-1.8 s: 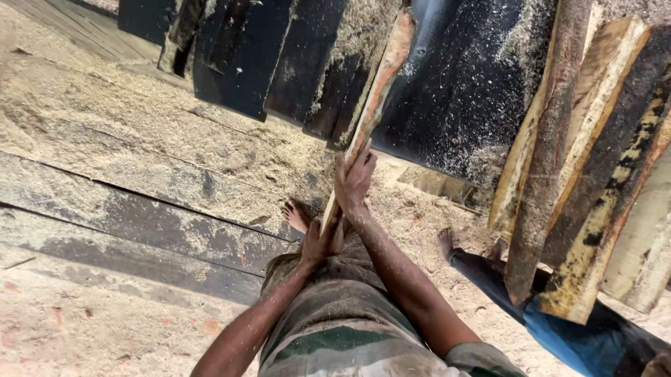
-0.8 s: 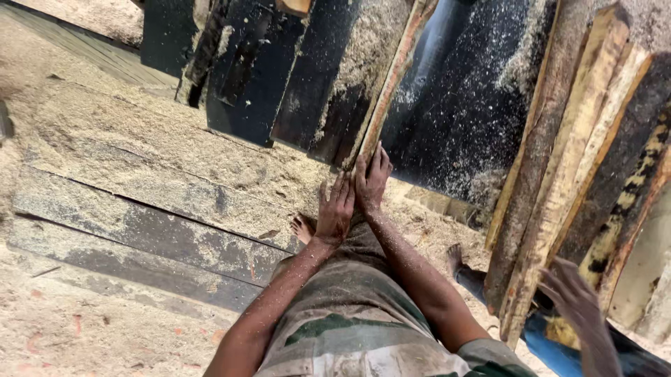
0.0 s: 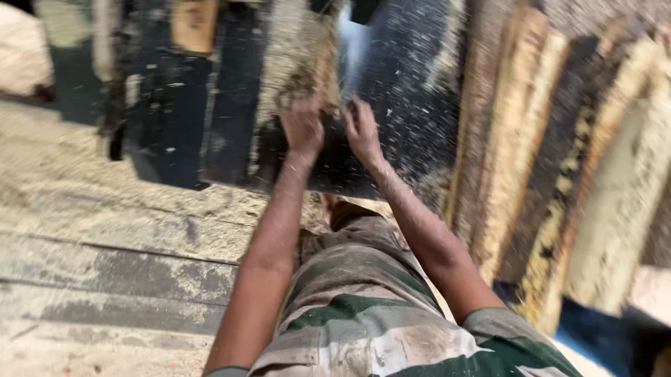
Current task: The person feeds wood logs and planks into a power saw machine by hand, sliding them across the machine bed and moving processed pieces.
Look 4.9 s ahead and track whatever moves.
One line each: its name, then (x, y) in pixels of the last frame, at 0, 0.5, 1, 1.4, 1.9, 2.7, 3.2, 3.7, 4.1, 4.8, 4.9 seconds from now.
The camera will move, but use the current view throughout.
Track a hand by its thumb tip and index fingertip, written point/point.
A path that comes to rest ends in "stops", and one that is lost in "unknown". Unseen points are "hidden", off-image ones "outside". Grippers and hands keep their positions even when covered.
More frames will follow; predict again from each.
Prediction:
long brown bark slab: (477, 126) (477, 126) (477, 126) (505, 248) (416, 211) (295, 155) (297, 95) (297, 32) (310, 34) (270, 24) (274, 17)
left hand: (321, 111)/(321, 87) (290, 189)/(288, 179) (296, 268)/(295, 261) (281, 281)/(281, 276) (350, 241)/(343, 235) (300, 275)/(295, 265) (307, 233)/(302, 229) (313, 184)/(308, 183) (317, 192)/(282, 169) (302, 156)/(285, 132) (302, 147)/(288, 122)
right hand: (349, 115)/(356, 99) (436, 256)/(477, 247) (448, 264)/(478, 247) (473, 243)/(481, 230) (366, 235)/(379, 219) (288, 189)/(317, 171) (296, 134)/(323, 124) (303, 80)/(330, 72) (299, 70)/(335, 55) (299, 110)/(319, 97) (301, 101)/(322, 87)

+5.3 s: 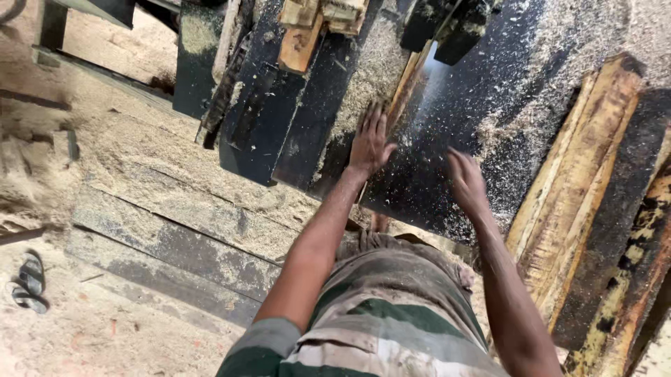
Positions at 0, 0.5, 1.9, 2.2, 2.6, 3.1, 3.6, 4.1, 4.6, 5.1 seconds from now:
long mottled tan plank: (577, 194) (577, 194) (408, 224) (405, 223) (397, 222) (406, 186) (399, 152) (408, 134) (421, 106) (416, 70)
left hand: (397, 141)/(381, 102) (359, 149)/(354, 112) (347, 279)/(347, 275) (350, 295)/(341, 292) (363, 306)/(331, 281) (354, 301)/(343, 283) (349, 282)/(345, 275) (361, 271)/(349, 259) (363, 235)/(367, 215) (385, 188)/(365, 155)
right hand: (453, 161)/(451, 151) (468, 309)/(513, 314) (417, 254)/(400, 251) (412, 213)/(427, 208) (419, 211)/(401, 199) (379, 212)/(391, 197) (369, 186)/(397, 177) (375, 199)/(386, 185) (372, 201)/(386, 194) (375, 139)/(396, 130)

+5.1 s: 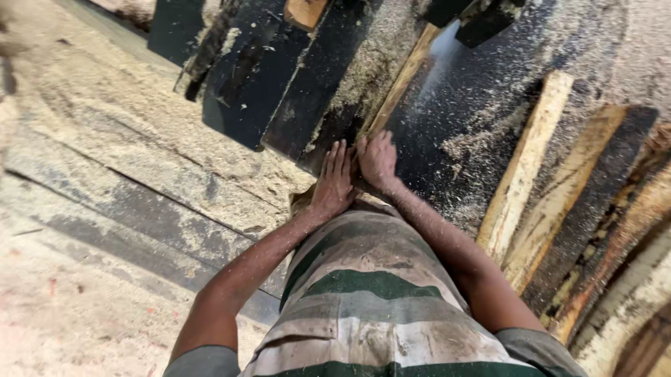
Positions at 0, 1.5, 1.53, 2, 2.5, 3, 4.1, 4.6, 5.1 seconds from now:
long mottled tan plank: (411, 68) (412, 36) (412, 36) hidden hidden hidden hidden hidden hidden
pale plank with yellow edge: (526, 168) (544, 142) (542, 142) (476, 173) (393, 120) (401, 68) (427, 14) (376, 45) (410, 43)
left hand: (365, 186)/(348, 148) (374, 85)/(367, 63) (373, 92)/(366, 69) (407, 240)/(393, 210) (333, 228)/(330, 222) (363, 149)/(357, 156) (385, 93)/(389, 81) (349, 89)/(358, 78) (336, 138)/(327, 97)
right hand: (362, 135)/(384, 130) (479, 209)/(529, 219) (477, 209)/(526, 219) (429, 204)/(433, 200) (347, 173)/(379, 163) (384, 86)/(411, 79) (398, 52)/(433, 42) (414, 128)/(458, 123) (474, 264)/(519, 284)

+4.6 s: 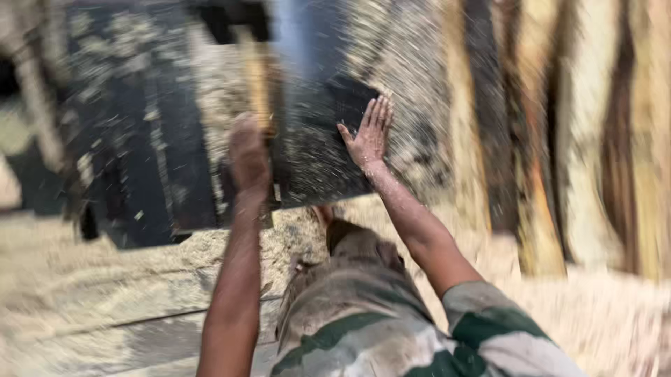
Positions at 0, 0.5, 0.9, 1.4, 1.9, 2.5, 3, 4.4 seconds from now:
pale plank with yellow edge: (255, 73) (286, 51) (286, 51) hidden hidden hidden hidden hidden
dark-faced flat plank: (491, 115) (491, 115) (486, 138) (353, 170) (297, 113) (290, 85) (289, 39) hidden
long pinkish pale plank: hidden hidden hidden (444, 82) (444, 82) (444, 82) (444, 82) (326, 139)
left hand: (255, 128)/(257, 112) (271, 177)/(240, 146) (276, 184)/(241, 154) (335, 285)/(323, 268) (311, 230)/(302, 227) (314, 189)/(273, 170) (301, 120)/(272, 94) (303, 298)/(300, 296)
right hand: (341, 121)/(378, 93) (465, 212)/(515, 211) (453, 185)/(493, 173) (316, 251)/(334, 226) (290, 158)/(306, 148) (282, 127)/(309, 109) (282, 66)/(302, 61) (299, 212)/(321, 196)

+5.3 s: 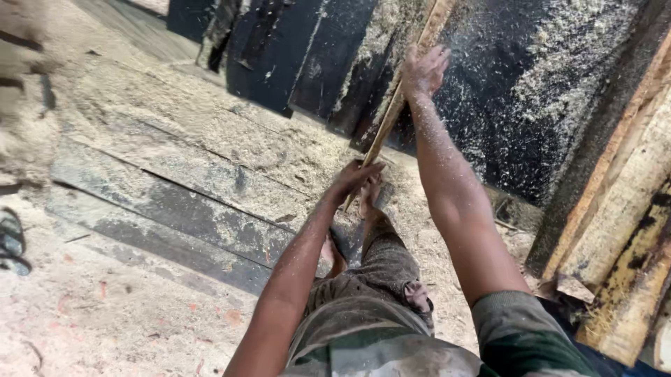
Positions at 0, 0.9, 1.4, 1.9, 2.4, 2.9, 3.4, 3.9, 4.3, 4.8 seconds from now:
long pinkish pale plank: (414, 68) (431, 26) (412, 1) hidden hidden hidden hidden hidden hidden hidden
orange-tan plank with dark side: (608, 141) (608, 141) (608, 141) (562, 138) (491, 145) (393, 114) (393, 62) (392, 59) (414, 27) (401, 8)
left hand: (381, 169)/(373, 175) (397, 97)/(402, 65) (400, 67)/(384, 28) (402, 232)/(398, 212) (400, 232)/(386, 199) (344, 253)/(336, 238) (365, 180)/(361, 176) (366, 169)/(360, 141) (391, 124)/(383, 89) (405, 82)/(387, 41)
right hand: (416, 35)/(450, 35) (421, 34)/(445, 31) (485, 236)/(535, 233) (474, 187)/(515, 187) (405, 196)/(413, 196) (362, 160)/(387, 154) (385, 74)/(406, 75) (368, 117)/(391, 115) (397, 69)/(421, 64) (420, 83)/(433, 64)

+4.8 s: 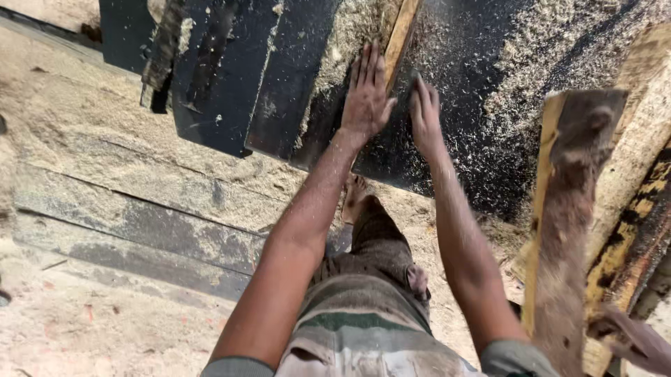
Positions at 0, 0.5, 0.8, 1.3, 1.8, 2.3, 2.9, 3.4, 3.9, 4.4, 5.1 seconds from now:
orange-tan plank with dark side: (401, 37) (458, 91) (458, 91) hidden hidden hidden hidden hidden hidden hidden hidden
knotty yellow slab with brown bark: (566, 225) (566, 225) (572, 197) (483, 236) (411, 198) (384, 105) (403, 27) outside outside outside outside
left hand: (397, 99)/(379, 60) (400, 137)/(365, 98) (387, 240)/(382, 210) (406, 255)/(398, 244) (328, 293)/(314, 270) (342, 219)/(339, 219) (357, 186)/(342, 182) (382, 138)/(358, 92) (400, 59)/(387, 12) (393, 73)/(377, 37) (425, 59)/outside
right hand: (413, 100)/(425, 79) (469, 233)/(528, 231) (459, 229)/(525, 232) (380, 253)/(384, 228) (373, 196)/(401, 178) (370, 107)/(404, 104) (375, 63)/(405, 56) (380, 34)/(420, 19) (388, 2)/(414, 4) (384, 51)/(413, 43) (452, 150)/(474, 127)

